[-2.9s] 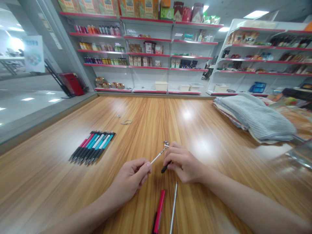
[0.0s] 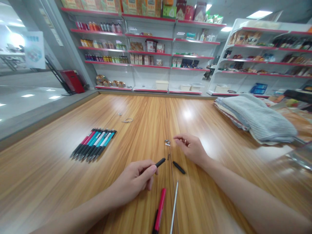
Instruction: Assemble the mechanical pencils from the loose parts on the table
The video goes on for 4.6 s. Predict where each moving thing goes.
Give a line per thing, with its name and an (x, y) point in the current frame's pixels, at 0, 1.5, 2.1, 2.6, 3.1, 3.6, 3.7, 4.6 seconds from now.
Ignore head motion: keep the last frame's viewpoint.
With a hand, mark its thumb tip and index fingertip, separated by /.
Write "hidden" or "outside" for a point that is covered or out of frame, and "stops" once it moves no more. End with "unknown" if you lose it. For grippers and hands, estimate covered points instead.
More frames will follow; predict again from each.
black pencil grip: (160, 162) (154, 159) (160, 165) (161, 168) (162, 170) (162, 171) (162, 171) (160, 175)
left hand: (156, 167)/(157, 178) (155, 164)/(155, 171) (157, 168)/(154, 181) (157, 168)/(154, 183) (159, 172)/(152, 185) (159, 174)/(153, 189) (160, 176)/(155, 185) (162, 180)/(159, 181)
right hand: (176, 142)/(174, 141) (174, 146)/(172, 147) (169, 163)/(164, 161) (167, 166)/(162, 164) (169, 167)/(170, 170) (169, 167)/(175, 174) (169, 168)/(176, 174) (167, 172)/(174, 177)

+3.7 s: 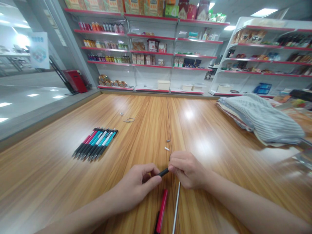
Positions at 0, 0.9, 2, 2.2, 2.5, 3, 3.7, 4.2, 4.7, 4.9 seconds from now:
red pencil barrel: hidden hidden hidden hidden (153, 170) (152, 158) (153, 153) (153, 154) (153, 157) (152, 154)
black pencil grip: (164, 172) (162, 176) (162, 179) (164, 171) (168, 162) (170, 154) (173, 151) (170, 151) stops
left hand: (162, 177)/(157, 186) (164, 181)/(160, 181) (164, 181)/(162, 195) (161, 175)/(160, 190) (160, 172)/(155, 184) (149, 158)/(151, 157) (146, 155)/(148, 153) (145, 152)/(150, 153) (147, 158)/(149, 157) (144, 155)/(149, 154)
right hand: (171, 169)/(177, 175) (168, 173)/(175, 178) (167, 178)/(176, 184) (170, 168)/(180, 175) (175, 155)/(185, 165) (178, 150)/(187, 161) (180, 147)/(189, 158) (177, 151)/(179, 159) (175, 152)/(185, 162) (175, 152)/(181, 160)

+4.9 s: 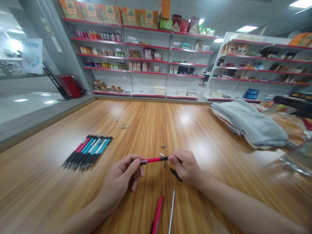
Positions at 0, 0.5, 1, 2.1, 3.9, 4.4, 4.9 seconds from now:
red pencil barrel: (147, 161) (145, 167) (138, 165) hidden (77, 145) stops
black pencil grip: (164, 159) (162, 166) (148, 182) hidden (65, 158) stops
silver cone pencil tip: hidden hidden (155, 194) hidden hidden hidden (59, 165)
left hand: (139, 162)/(144, 161) (141, 165)/(144, 164) (136, 157)/(132, 152) unknown
right hand: (170, 158)/(175, 166) (169, 166)/(179, 174) (157, 203)/(165, 189) (167, 170)/(176, 175) (169, 160)/(177, 168) (170, 157)/(179, 166) (174, 144)/(174, 154)

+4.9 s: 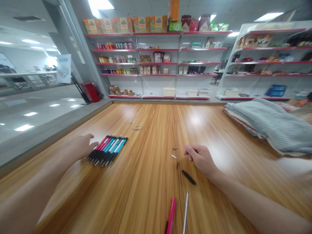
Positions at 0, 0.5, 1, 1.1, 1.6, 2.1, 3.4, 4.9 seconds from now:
red pencil barrel: (171, 217) (171, 217) (171, 217) (171, 217) (169, 200) (170, 183) (164, 176) (165, 174)
white inner pencil tube: (186, 213) (186, 213) (186, 213) (186, 213) (186, 213) (186, 213) (182, 231) (175, 188)
black pencil grip: (188, 177) (188, 177) (187, 176) (187, 176) (189, 173) (188, 185) (188, 215) (191, 191)
left hand: (100, 139)/(95, 135) (154, 161)/(155, 164) (159, 186)/(173, 182) (165, 192)/(167, 193) (173, 204)/(167, 203) (166, 186)/(168, 191) (166, 182)/(172, 177) (166, 176)/(169, 176)
right hand: (186, 146)/(186, 156) (196, 152)/(193, 159) (191, 179)/(188, 177) (190, 176)/(189, 174) (189, 176)/(188, 175) (189, 188)/(187, 186) (192, 225)/(186, 219) (190, 189)/(187, 190)

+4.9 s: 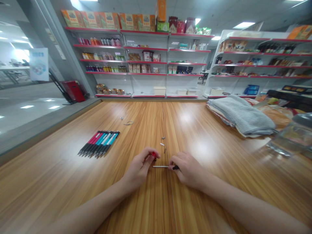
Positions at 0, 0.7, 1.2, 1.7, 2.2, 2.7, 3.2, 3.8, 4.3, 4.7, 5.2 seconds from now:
red pencil barrel: (154, 155) (150, 153) (150, 155) (151, 156) (147, 157) (146, 157) (144, 155) stops
white inner pencil tube: (163, 167) (165, 164) (166, 163) (165, 164) (165, 163) (165, 163) (165, 163) (165, 162) (160, 160) (159, 153) (157, 155)
black pencil grip: (176, 168) (177, 162) (175, 159) (176, 160) (174, 139) (171, 143) hidden hidden (163, 159) (165, 153) (164, 157)
small white plastic sleeve: (162, 144) (162, 144) (162, 144) (162, 144) (162, 144) (163, 144) (157, 154) (154, 153) (153, 153) (155, 154) hidden
left hand: (154, 156)/(157, 157) (147, 147)/(143, 145) (148, 148)/(143, 147) (147, 147)/(142, 148) (148, 146)/(144, 146) (149, 147)/(149, 145) (155, 154)/(157, 157) (155, 154)/(154, 161) (153, 153)/(153, 157) (154, 154)/(153, 161) (155, 154)/(153, 162)
right hand: (175, 167)/(173, 168) (175, 161)/(173, 162) (172, 164)/(171, 160) (172, 162)/(173, 164) (169, 140)/(169, 143) (166, 144)/(167, 146) (161, 153)/(162, 154) (159, 164)/(159, 158) (166, 161)/(163, 160) (166, 154)/(164, 154) (162, 156)/(160, 155)

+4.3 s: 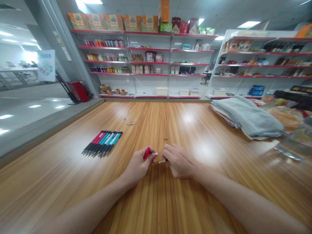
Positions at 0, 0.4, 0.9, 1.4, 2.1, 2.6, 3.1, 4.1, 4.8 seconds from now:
white inner pencil tube: (163, 161) (162, 154) (160, 156) (159, 150) (158, 152) (158, 152) (163, 145) (161, 144) (157, 153)
black pencil grip: (166, 160) (168, 154) (167, 158) (169, 154) (171, 149) (173, 145) (176, 142) (175, 148) (174, 150)
right hand: (169, 162)/(166, 161) (169, 155)/(167, 155) (165, 157)/(163, 156) (166, 152)/(165, 152) (165, 152)/(162, 151) (164, 154)/(161, 151) (176, 144)/(173, 138) (172, 148)/(167, 136) (171, 151)/(170, 152)

